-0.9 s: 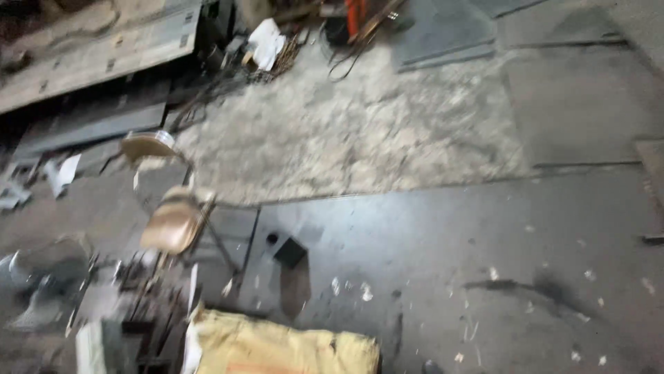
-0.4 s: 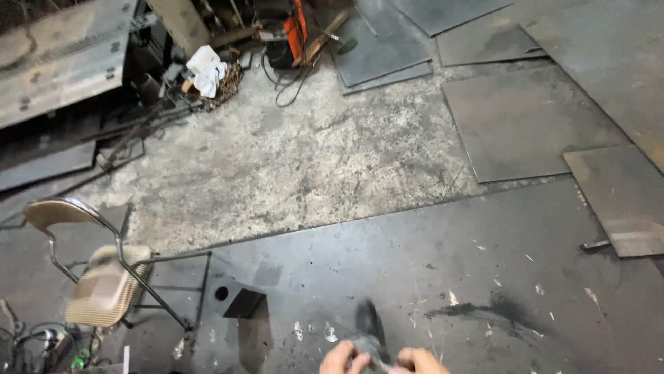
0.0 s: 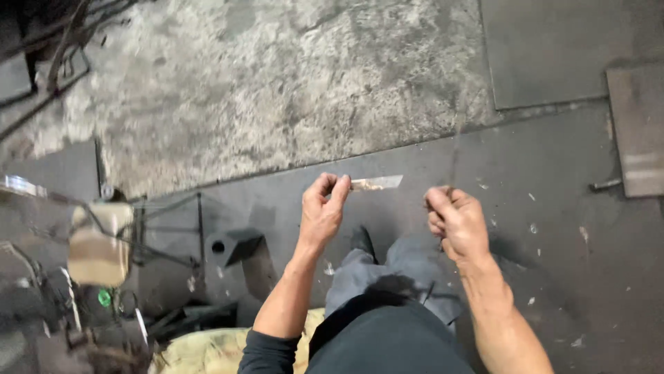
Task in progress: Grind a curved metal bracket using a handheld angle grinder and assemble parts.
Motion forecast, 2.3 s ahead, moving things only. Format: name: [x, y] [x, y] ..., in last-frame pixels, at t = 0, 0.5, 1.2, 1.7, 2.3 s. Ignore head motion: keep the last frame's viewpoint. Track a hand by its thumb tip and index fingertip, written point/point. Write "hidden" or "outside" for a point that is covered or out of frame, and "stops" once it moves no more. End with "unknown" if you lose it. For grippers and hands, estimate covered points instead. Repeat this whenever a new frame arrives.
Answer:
small flat metal strip: [373, 184] outside outside outside outside
thin pointed metal rod: [454, 164] outside outside outside hidden
left hand: [348, 180]/[348, 190] outside outside outside outside
right hand: [431, 194]/[426, 203] outside outside outside outside

